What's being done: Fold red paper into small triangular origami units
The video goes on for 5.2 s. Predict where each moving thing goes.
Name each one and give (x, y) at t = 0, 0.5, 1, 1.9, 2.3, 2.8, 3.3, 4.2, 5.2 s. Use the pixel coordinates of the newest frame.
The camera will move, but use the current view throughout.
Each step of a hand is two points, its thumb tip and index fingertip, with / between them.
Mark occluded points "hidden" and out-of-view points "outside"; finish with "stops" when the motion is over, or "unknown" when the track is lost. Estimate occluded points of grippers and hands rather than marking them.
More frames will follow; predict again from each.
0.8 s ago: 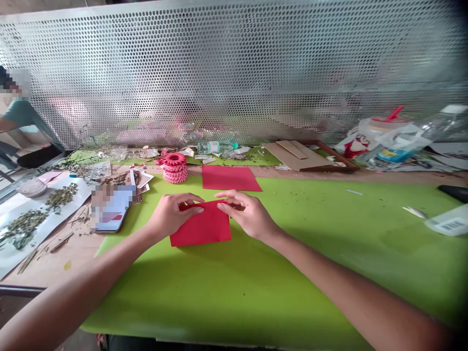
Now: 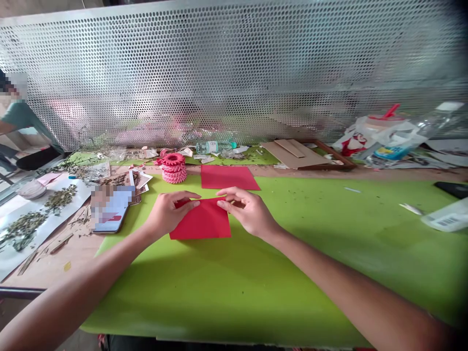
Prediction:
red paper sheet: (200, 219) (199, 225) (200, 222) (208, 206) (207, 206) (205, 219) stops
left hand: (198, 202)/(199, 201) (197, 210)/(194, 204) (199, 206)/(196, 204) (190, 195)/(187, 185) (187, 192)/(186, 188) (186, 206)/(192, 205) (202, 214)/(212, 212) (216, 249)/(225, 225) (217, 280)/(224, 239)
right hand: (217, 202)/(215, 196) (219, 203)/(214, 198) (220, 202)/(214, 200) (233, 191)/(228, 187) (232, 190)/(227, 187) (221, 204)/(214, 204) (227, 206)/(209, 211) (234, 207)/(210, 210) (218, 223)/(210, 210)

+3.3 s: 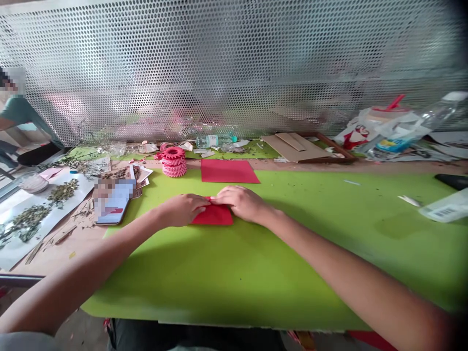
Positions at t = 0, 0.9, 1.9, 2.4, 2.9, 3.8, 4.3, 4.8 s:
left hand: (202, 207)/(212, 205) (216, 240)/(225, 217) (216, 268)/(224, 231) (219, 247)/(223, 217) unknown
right hand: (227, 199)/(209, 204) (234, 200)/(210, 203) (218, 216)/(210, 203) (221, 215)/(209, 204) (213, 225)/(201, 212) (222, 239)/(215, 218) (216, 233)/(207, 223) (207, 223)/(218, 228)

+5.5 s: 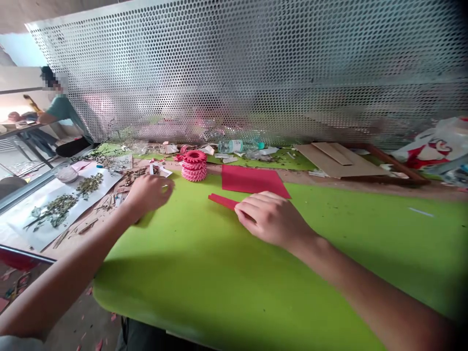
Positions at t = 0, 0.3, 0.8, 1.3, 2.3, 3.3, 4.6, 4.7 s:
red paper sheet: (233, 205) (229, 207) (226, 210) (226, 210) (228, 207) (229, 206) (232, 188) (229, 195)
left hand: (169, 187)/(172, 187) (144, 190)/(145, 189) (139, 179)/(142, 179) (137, 180)/(141, 183) unknown
right hand: (238, 210)/(239, 216) (236, 214)/(238, 222) (233, 218)/(235, 226) (234, 218)/(235, 226) (236, 214)/(236, 220) (239, 210)/(238, 215) (264, 183)/(258, 177) (244, 200)/(241, 189)

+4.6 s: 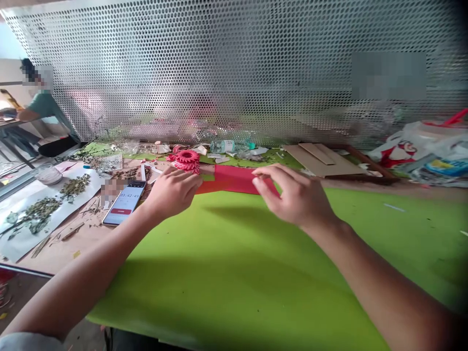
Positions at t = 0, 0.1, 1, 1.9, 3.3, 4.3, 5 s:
red paper sheet: (225, 186) (222, 194) (218, 196) (236, 204) (229, 208) (227, 212) (218, 197)
left hand: (195, 182)/(196, 187) (205, 191)/(206, 197) (216, 189)/(205, 202) (213, 205)/(214, 170) (224, 208)/(219, 196) (222, 204)/(221, 205) (200, 185)/(201, 185)
right hand: (256, 181)/(250, 176) (237, 199)/(233, 188) (238, 192)/(237, 182) (250, 186)/(245, 190) (234, 207)/(231, 205) (233, 205)/(228, 205) (245, 191)/(240, 192)

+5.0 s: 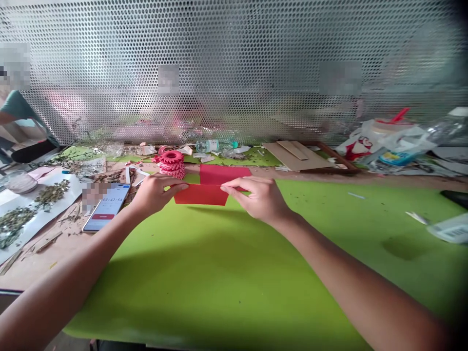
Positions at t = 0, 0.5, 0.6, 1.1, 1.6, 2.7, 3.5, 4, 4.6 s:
red paper sheet: (202, 195) (208, 198) (210, 198) (216, 182) (194, 192) (200, 209) (200, 214) stops
left hand: (184, 184)/(187, 185) (200, 194)/(205, 192) (203, 196)/(205, 199) (169, 169)/(173, 168) (184, 183)/(191, 185) (163, 202)/(180, 205) (196, 206)/(200, 193) stops
right hand: (226, 188)/(223, 189) (219, 196)/(215, 198) (215, 199)/(213, 199) (234, 179)/(231, 184) (234, 182)/(231, 187) (213, 218)/(213, 210) (205, 213)/(203, 194) (203, 209)/(203, 194) (205, 210)/(199, 196)

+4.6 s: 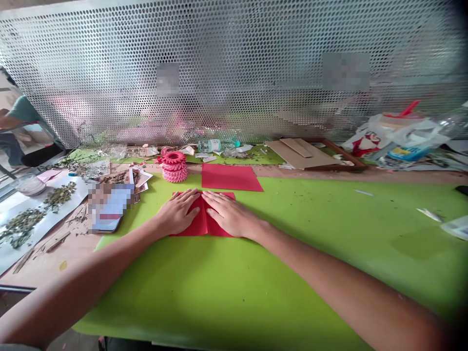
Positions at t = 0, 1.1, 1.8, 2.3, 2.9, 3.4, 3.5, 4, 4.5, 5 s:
red paper sheet: (203, 214) (186, 215) (186, 215) (184, 214) (189, 212) (204, 210) (208, 204) (205, 199) (208, 208) (207, 213)
red paper half-sheet: hidden (222, 216) (223, 213) (233, 163) (228, 176) stops
left hand: (198, 208)/(201, 193) (197, 211)/(200, 195) (198, 210)/(197, 192) (201, 222)/(198, 193) (204, 216)/(198, 188) (212, 230)/(210, 185) (209, 236)/(216, 192) (203, 201)/(206, 196) (203, 201)/(206, 193) (204, 201)/(207, 198)
right hand: (207, 209)/(201, 196) (210, 210)/(206, 196) (211, 214)/(206, 198) (222, 161)/(227, 153) (207, 198)/(212, 206) (207, 200)/(204, 191) (212, 194)/(211, 188) (226, 183)/(215, 192) (214, 201)/(212, 194) (214, 202)/(211, 198)

